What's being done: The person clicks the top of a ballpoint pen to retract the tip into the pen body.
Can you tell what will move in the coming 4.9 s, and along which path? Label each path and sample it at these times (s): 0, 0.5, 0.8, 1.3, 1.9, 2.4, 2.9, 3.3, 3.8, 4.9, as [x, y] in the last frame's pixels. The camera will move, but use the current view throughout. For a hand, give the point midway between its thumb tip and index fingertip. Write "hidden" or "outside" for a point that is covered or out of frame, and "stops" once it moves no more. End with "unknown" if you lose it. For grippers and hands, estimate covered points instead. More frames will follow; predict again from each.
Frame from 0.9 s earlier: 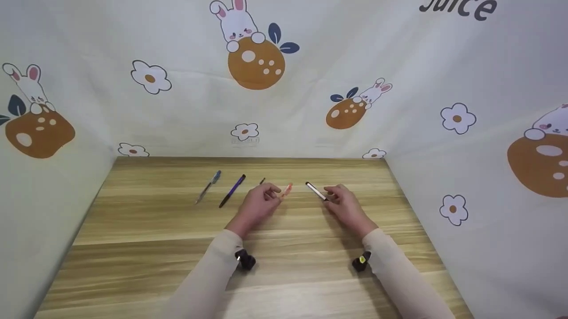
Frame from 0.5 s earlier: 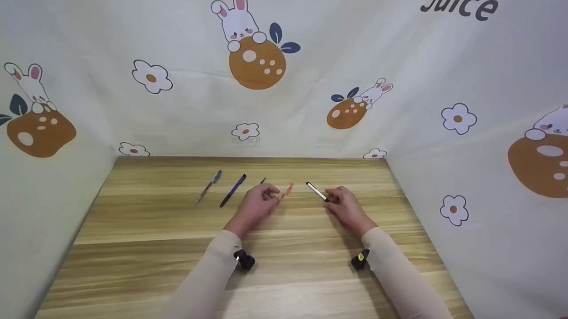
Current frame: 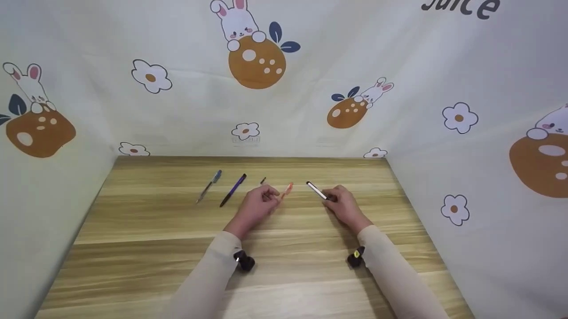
white and black ballpoint pen: [321, 195] [321, 195] [321, 195] [320, 195] [316, 194] [301, 197] [288, 201] [283, 205] stops
left hand: [276, 200] [273, 201] [273, 201] [271, 201] [272, 199] [272, 197] [273, 191] [276, 188] stops
right hand: [319, 199] [318, 200] [318, 200] [318, 200] [314, 200] [298, 203] [285, 209] [278, 213] stops

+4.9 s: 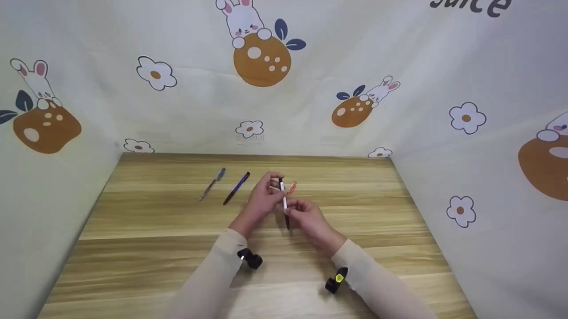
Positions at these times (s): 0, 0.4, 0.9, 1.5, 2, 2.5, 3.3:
white and black ballpoint pen: [285, 203] [286, 202] [295, 198] [310, 193] [315, 190] [319, 191] [320, 195]
left hand: [282, 188] [283, 186] [276, 187] [269, 185] stops
right hand: [281, 212] [283, 212] [294, 207] [308, 200] [314, 197] stops

